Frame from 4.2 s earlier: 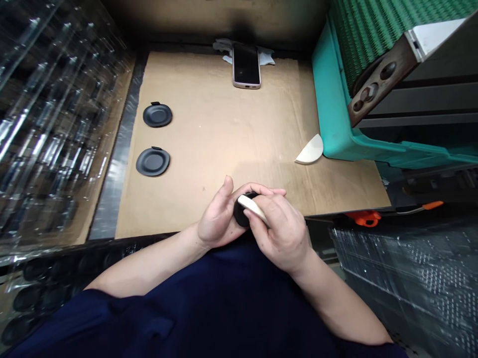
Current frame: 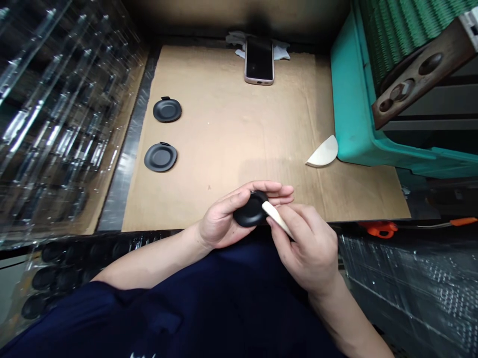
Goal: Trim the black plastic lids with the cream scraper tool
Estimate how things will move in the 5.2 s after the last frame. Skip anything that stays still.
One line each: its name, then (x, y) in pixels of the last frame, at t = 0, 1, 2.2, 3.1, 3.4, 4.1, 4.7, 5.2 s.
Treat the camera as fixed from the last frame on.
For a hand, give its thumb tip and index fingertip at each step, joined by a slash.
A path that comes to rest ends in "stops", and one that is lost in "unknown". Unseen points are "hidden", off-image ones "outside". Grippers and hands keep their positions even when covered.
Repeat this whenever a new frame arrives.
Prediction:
cream half-round scraper: (276, 218) (286, 231) (309, 219) (305, 193) stops
black oval plastic lid: (250, 209) (252, 232) (252, 223) (243, 198) (212, 173) (162, 156) hidden hidden
left hand: (249, 187)/(279, 187) (238, 187)/(281, 209) (246, 187)/(281, 210) (256, 210)/(252, 175) (222, 165)/(221, 172) (176, 157)/(162, 134) (189, 138)/(173, 106) outside
right hand: (276, 219)/(273, 210) (289, 236)/(285, 222) (293, 220)/(295, 207) (296, 191)/(299, 185) (298, 192)/(300, 186) (299, 191)/(298, 186) stops

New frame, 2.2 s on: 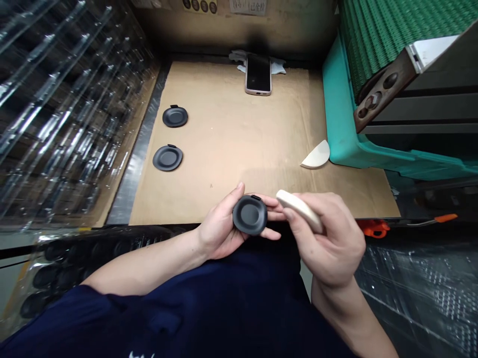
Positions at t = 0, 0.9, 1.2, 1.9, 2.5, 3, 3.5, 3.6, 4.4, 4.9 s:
cream half-round scraper: (299, 209) (299, 191) (300, 193) (298, 194) (295, 191) (297, 192) (301, 194) (303, 195) (242, 214) (245, 213)
black oval plastic lid: (249, 215) (241, 191) (214, 171) (169, 157) hidden hidden hidden (151, 157) stops
black oval plastic lid: hidden outside outside outside outside outside (359, 20) (316, 98) (241, 204) (244, 202)
left hand: (245, 184)/(275, 204) (253, 205)/(249, 172) (223, 164)/(222, 171) (181, 158)/(169, 138) (193, 140)/(180, 113) outside (368, 43)/outside (323, 119)/(329, 74) (232, 185)/(261, 182) (237, 187)/(264, 179)
right hand: (286, 212)/(286, 198) (290, 189)/(293, 185) (292, 190)/(294, 185) (292, 189)/(293, 185) (291, 192)/(290, 185) (294, 191)/(289, 186) (298, 193)/(295, 186) (299, 193)/(298, 187) (249, 217)/(242, 206) (250, 215)/(245, 213)

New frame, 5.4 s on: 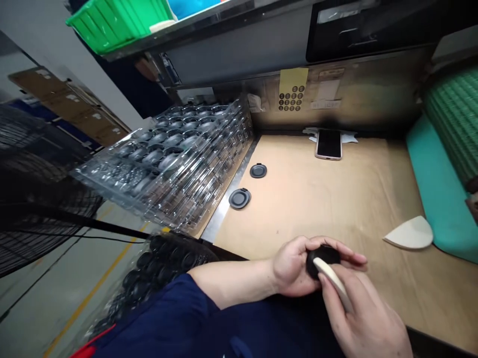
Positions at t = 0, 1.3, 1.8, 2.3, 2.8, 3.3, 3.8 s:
cream half-round scraper: (332, 280) (317, 265) (318, 262) (311, 275) (331, 273) (335, 275) (310, 285)
left hand: (318, 245)/(351, 255) (299, 223)/(347, 256) (301, 223)/(349, 258) (300, 221)/(345, 255) (313, 232)/(336, 244) (315, 233)/(349, 248) (311, 229)/(345, 248)
right hand: (327, 284)/(324, 267) (324, 270)/(317, 259) (323, 275)/(315, 263) (322, 281)/(311, 272) (331, 285)/(326, 271) (338, 280)/(332, 266) (317, 293)/(310, 277)

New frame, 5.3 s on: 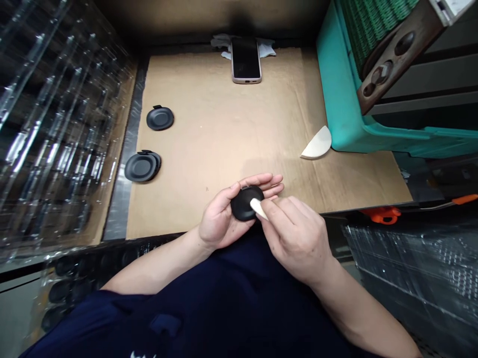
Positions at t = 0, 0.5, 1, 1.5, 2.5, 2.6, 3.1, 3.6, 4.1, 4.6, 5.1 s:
cream half-round scraper: (258, 209) (249, 214) (259, 201) (264, 211) (265, 205) (262, 204) (298, 209) (272, 208) (258, 220) (240, 220) (258, 233)
left hand: (240, 182)/(271, 177) (242, 181)/(272, 176) (238, 177)/(269, 175) (234, 176)/(269, 173) (246, 182)/(272, 183) (248, 183)/(274, 185) (224, 171)/(271, 176) (241, 183)/(270, 177) (238, 181)/(269, 182) (220, 173)/(268, 192) (224, 175)/(265, 184)
right hand: (262, 212)/(256, 205) (259, 214)/(252, 206) (263, 209)/(258, 202) (268, 214)/(263, 205) (269, 206)/(259, 195) (267, 208)/(256, 197) (289, 209)/(291, 201) (272, 212)/(261, 200) (259, 226)/(252, 215) (250, 223)/(241, 214) (261, 237)/(252, 230)

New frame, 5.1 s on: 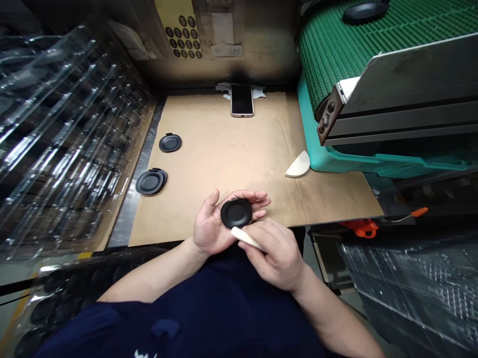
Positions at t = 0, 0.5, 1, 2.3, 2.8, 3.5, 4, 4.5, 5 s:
cream half-round scraper: (246, 238) (278, 198) (279, 201) (278, 203) (276, 204) (278, 204) (281, 204) stops
black oval plastic lid: (236, 213) (236, 213) (205, 194) (179, 139) hidden hidden (174, 142) stops
black oval plastic lid: (365, 12) (365, 12) (365, 12) (365, 12) (365, 12) (293, 55) (236, 196) (220, 207) (210, 209)
left hand: (220, 189)/(252, 196) (250, 233)/(223, 182) (213, 196)/(217, 193) (187, 140)/(181, 129) (318, 50)/(313, 13) (303, 76)/(296, 50) (249, 188)/(239, 180) (215, 186)/(234, 185) (192, 182)/(229, 181)
right hand: (248, 242)/(241, 235) (273, 197)/(274, 194) (272, 200)/(273, 197) (274, 202)/(271, 200) (274, 205)/(271, 203) (276, 203)/(274, 201) (273, 201)/(275, 196) (273, 200)/(279, 194) (274, 201)/(280, 196)

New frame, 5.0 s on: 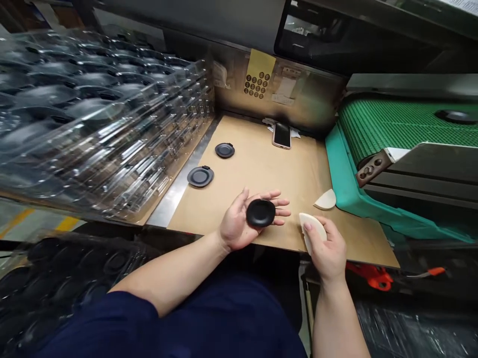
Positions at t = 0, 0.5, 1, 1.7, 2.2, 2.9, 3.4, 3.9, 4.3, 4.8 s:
cream half-round scraper: (313, 229) (313, 229) (280, 222) (270, 223) (262, 234) (265, 228) (272, 216) (262, 230) (267, 236) (288, 221)
black oval plastic lid: (261, 213) (267, 213) (274, 218) (277, 217) (275, 216) (276, 213) (276, 215) (274, 211) (269, 212) (270, 220)
left hand: (251, 185)/(282, 193) (260, 193)/(285, 195) (270, 204)/(292, 204) (256, 192)/(292, 211) (254, 193)/(289, 210) (254, 190)/(284, 207) (256, 191)/(289, 210) (262, 196)/(280, 204) (265, 199)/(280, 201) (274, 202)/(292, 205)
right hand: (306, 223)/(308, 221) (306, 226)/(307, 222) (282, 228)/(278, 217) (271, 232)/(268, 220) (268, 239)/(263, 228) (269, 229)/(264, 225) (273, 224)/(269, 217) (267, 234)/(264, 227) (270, 238)/(269, 228) (281, 225)/(287, 217)

